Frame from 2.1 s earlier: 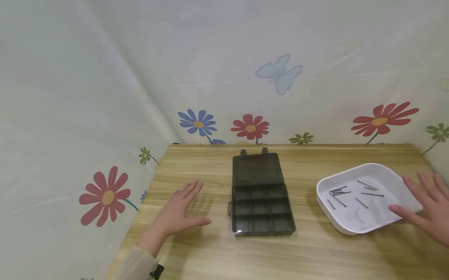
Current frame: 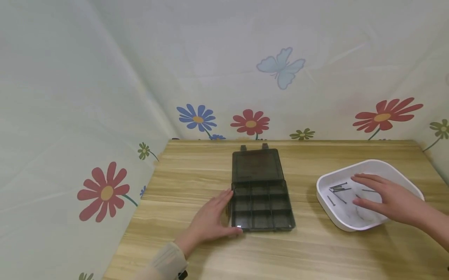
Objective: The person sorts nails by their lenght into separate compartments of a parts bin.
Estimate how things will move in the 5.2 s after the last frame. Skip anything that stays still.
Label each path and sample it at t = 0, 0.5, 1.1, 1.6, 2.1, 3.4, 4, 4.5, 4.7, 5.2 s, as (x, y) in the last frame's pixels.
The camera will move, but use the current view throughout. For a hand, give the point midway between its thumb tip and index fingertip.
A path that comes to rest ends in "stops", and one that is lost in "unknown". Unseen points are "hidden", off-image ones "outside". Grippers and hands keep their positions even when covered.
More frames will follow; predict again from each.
short dark nail: (331, 201) (331, 201) (331, 201) (331, 201) (331, 201) hidden (333, 202) (333, 203) (333, 203) (332, 189)
right hand: (345, 191) (336, 193) (326, 198) (324, 202) (324, 204) (324, 202) (326, 201) (326, 202) (326, 201) (326, 188)

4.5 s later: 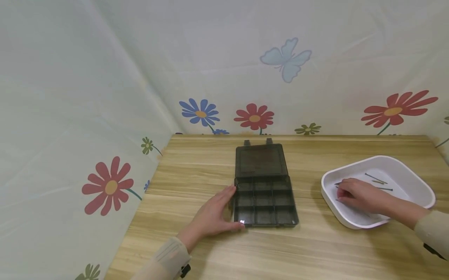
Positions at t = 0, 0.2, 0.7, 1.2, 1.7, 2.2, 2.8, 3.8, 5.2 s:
short dark nail: (338, 200) (338, 200) (337, 186) (320, 173) (289, 174) (271, 175) (263, 182) (263, 205) (264, 221)
right hand: (331, 198) (330, 197) (331, 184) (314, 175) (284, 174) (267, 175) (259, 181) (258, 202) (272, 200)

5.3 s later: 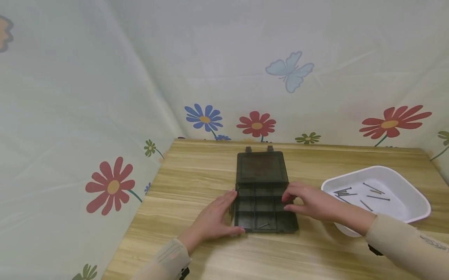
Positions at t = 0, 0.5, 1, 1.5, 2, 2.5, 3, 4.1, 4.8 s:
long dark nail: (345, 201) (345, 201) (345, 201) (345, 201) (345, 201) (345, 201) (343, 200) (342, 203) (319, 188)
right hand: (278, 204) (307, 196) (331, 194) (336, 195) (335, 201) (337, 204) (338, 203) (338, 203) (317, 190)

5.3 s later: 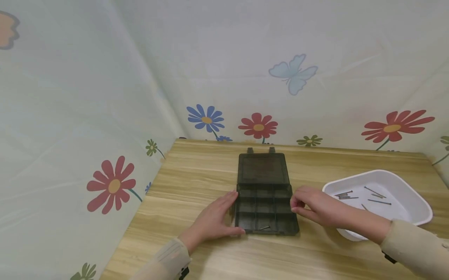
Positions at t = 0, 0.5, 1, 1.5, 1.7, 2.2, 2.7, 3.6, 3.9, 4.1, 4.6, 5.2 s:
long dark nail: (289, 208) (283, 218) (283, 224) (286, 228) stops
right hand: (287, 208) (283, 216) (282, 219) (283, 216) (285, 214) (305, 203) (327, 191) (342, 196) (344, 199) (344, 200) (345, 202) (344, 204)

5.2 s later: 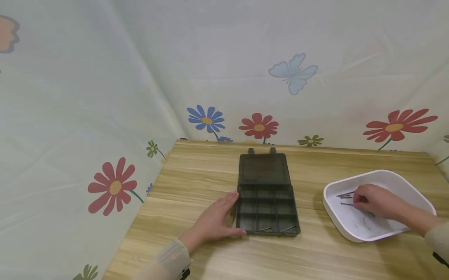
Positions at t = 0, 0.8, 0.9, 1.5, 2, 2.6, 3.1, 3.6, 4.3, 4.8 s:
long dark nail: (349, 204) (352, 201) (353, 200) (322, 194) (293, 203) (285, 219) (285, 222) (286, 226) stops
right hand: (346, 205) (347, 204) (347, 202) (319, 198) (292, 206) (285, 219) (286, 222) (290, 218) (327, 201) (340, 198)

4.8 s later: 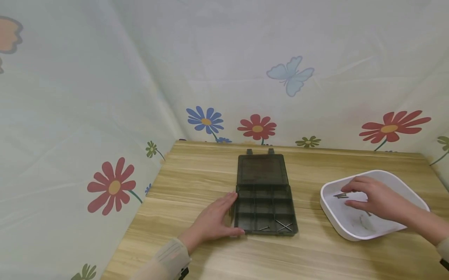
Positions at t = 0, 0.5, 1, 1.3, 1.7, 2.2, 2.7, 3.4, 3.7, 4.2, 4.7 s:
short dark nail: (342, 197) (342, 197) (342, 197) (342, 197) (342, 197) (341, 201) (341, 204) (322, 191) (300, 196) (270, 211) (262, 214)
right hand: (336, 198) (337, 199) (338, 200) (337, 201) (336, 202) (335, 203) (335, 204) (317, 193) (296, 197) (268, 209) (261, 212)

